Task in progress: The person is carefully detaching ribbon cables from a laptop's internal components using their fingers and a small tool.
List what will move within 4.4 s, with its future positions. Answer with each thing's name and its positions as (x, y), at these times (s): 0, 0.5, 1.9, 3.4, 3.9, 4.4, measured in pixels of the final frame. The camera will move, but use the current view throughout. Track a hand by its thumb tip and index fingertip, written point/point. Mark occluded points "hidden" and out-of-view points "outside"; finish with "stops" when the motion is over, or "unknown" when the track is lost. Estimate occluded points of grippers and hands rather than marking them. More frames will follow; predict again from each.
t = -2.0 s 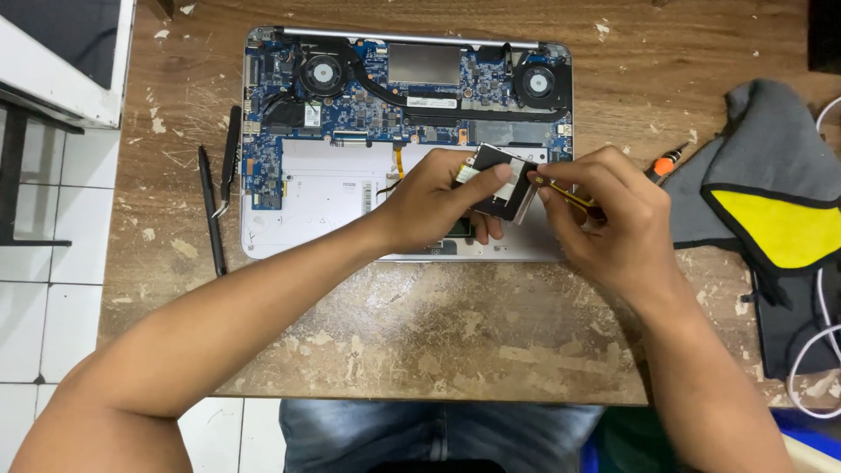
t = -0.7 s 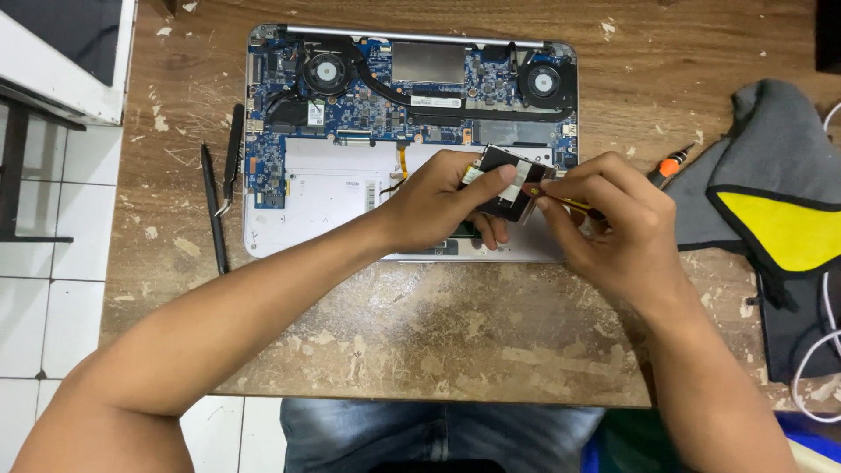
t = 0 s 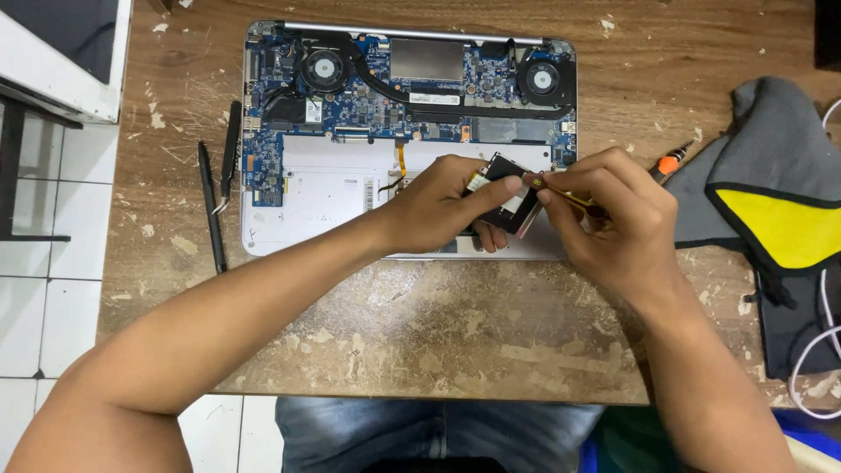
black metal drive caddy with white ribbon cable: (507, 192) (503, 178) (498, 185) stops
left hand: (521, 175)/(519, 217) (512, 158)/(519, 200) (516, 182)/(515, 199) (513, 184)/(505, 201) (506, 184)/(507, 194) (505, 183)/(519, 202)
right hand: (545, 182)/(546, 179) (541, 184)/(542, 184) (551, 185)/(566, 186) (541, 191)/(548, 183) stops

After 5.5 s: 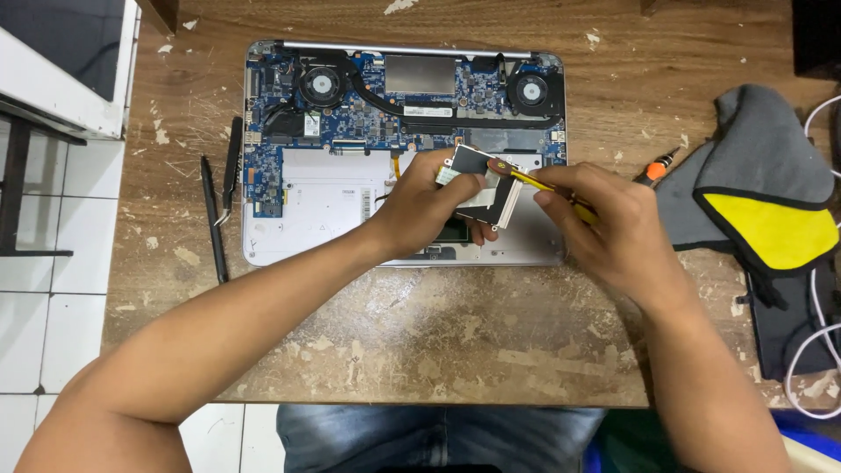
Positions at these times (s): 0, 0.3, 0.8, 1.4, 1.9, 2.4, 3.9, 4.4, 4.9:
black metal drive caddy with white ribbon cable: (481, 185) (479, 184) (482, 186) (482, 187) (482, 186) (486, 189) (484, 193) (491, 221) (487, 181)
yellow-handled pry tool: (539, 185) (540, 190) (537, 190) (536, 190) (535, 188) (542, 181) (539, 197) (537, 199) (577, 167)
left hand: (483, 180)/(500, 194) (481, 177)/(500, 190) (483, 180)/(497, 192) (483, 182)/(498, 194) (483, 185)/(501, 195) (486, 189)/(507, 197) (477, 190)/(492, 193) (488, 217)/(483, 230) (494, 180)/(491, 181)
right hand: (542, 192)/(531, 177) (551, 188)/(545, 196) (551, 191)/(558, 193) (547, 190)/(555, 196) (550, 185)/(554, 190) (556, 175)/(558, 181) (547, 189)/(581, 205) (543, 191)/(578, 208) (598, 172)/(599, 183)

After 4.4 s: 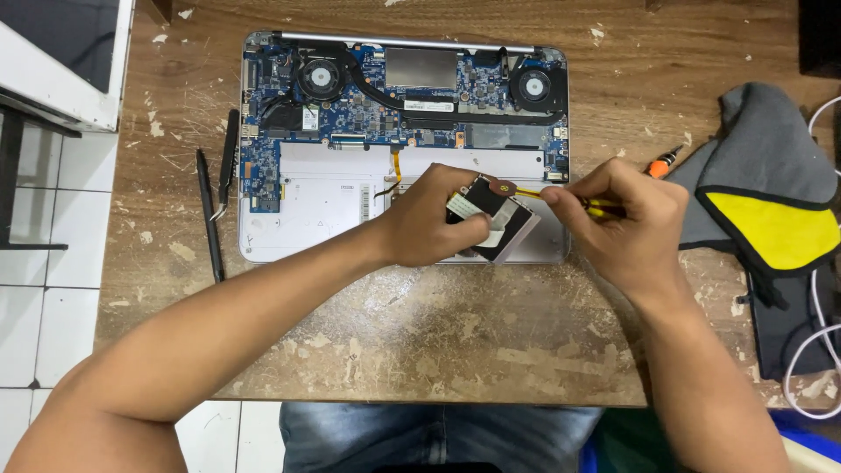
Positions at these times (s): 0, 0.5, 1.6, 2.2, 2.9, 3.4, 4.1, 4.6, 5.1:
black metal drive caddy with white ribbon cable: (493, 218) (488, 177) (489, 209) (498, 228) (498, 172) (500, 199) (495, 193) (501, 217) (514, 223)
yellow-handled pry tool: (539, 196) (580, 163) (566, 207) (549, 211) (584, 174) (574, 204) (569, 206) (561, 215) (588, 180)
left hand: (490, 214)/(484, 227) (496, 176)/(492, 177) (505, 207)/(508, 211) (513, 226)/(507, 236) (503, 181)/(507, 168) (519, 209)/(514, 200) (524, 207)/(520, 196) (525, 228)/(517, 223) (533, 237)/(525, 226)
right hand: (545, 187)/(580, 205) (602, 168)/(602, 180) (553, 202)/(566, 220) (535, 205)/(544, 215) (594, 168)/(600, 223) (561, 195)/(595, 250) (559, 202)/(594, 245) (549, 208)/(586, 248) (579, 173)/(581, 211)

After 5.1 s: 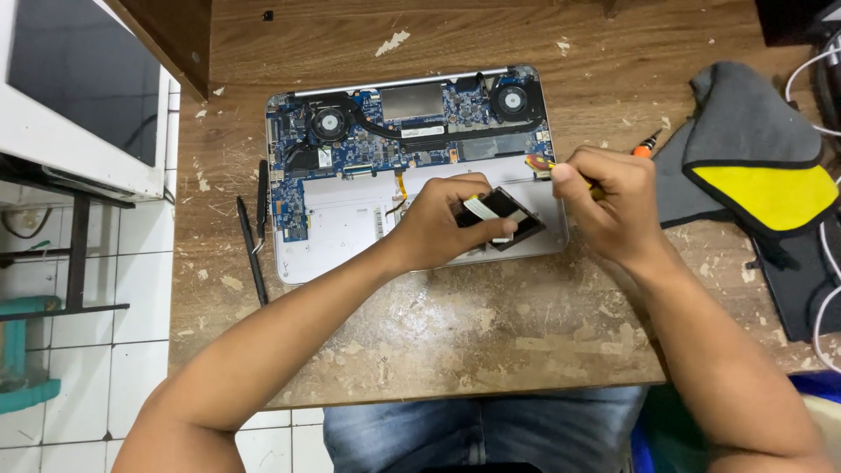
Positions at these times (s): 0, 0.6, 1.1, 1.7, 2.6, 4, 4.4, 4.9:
black metal drive caddy with white ribbon cable: (501, 217) (484, 194) (474, 199) (487, 217) (474, 198) stops
yellow-handled pry tool: (562, 172) (560, 180) (548, 182) (530, 193) (540, 185) (547, 176) (545, 170) (537, 177)
left hand: (518, 226)/(511, 218) (496, 200)/(492, 181) (495, 191)/(495, 206) (499, 203)/(499, 225) (485, 179)/(491, 198) (499, 190)/(488, 199) stops
right hand: (553, 167)/(563, 200) (551, 173)/(566, 204) (540, 177)/(548, 195) (519, 190)/(522, 198) (527, 181)/(535, 190) (544, 176)/(548, 211) (540, 168)/(549, 204) (534, 178)/(537, 205)

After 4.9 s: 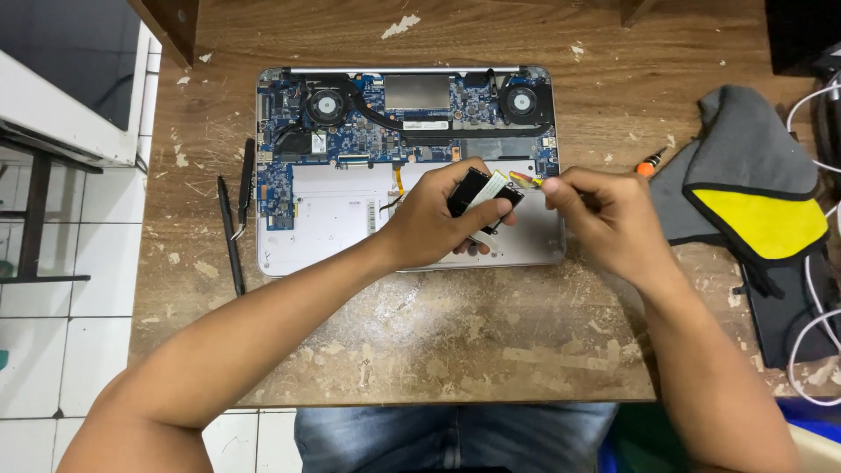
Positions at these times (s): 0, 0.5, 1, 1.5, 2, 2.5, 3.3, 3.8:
yellow-handled pry tool: (548, 187) (540, 194) (545, 197) (549, 193) (541, 193) (536, 194) (533, 195) (551, 193)
left hand: (508, 199)/(496, 208) (509, 203)/(509, 198) (512, 204)/(512, 204) (504, 196)/(508, 202) (506, 192)/(504, 199) (505, 195)/(503, 205) (501, 193)/(498, 201) (502, 197)/(500, 198)
right hand: (545, 187)/(544, 216) (541, 191)/(543, 224) (546, 197)/(547, 231) (550, 191)/(553, 228) (528, 191)/(538, 204) (524, 185)/(530, 200) (520, 188)/(530, 206) (549, 192)/(551, 201)

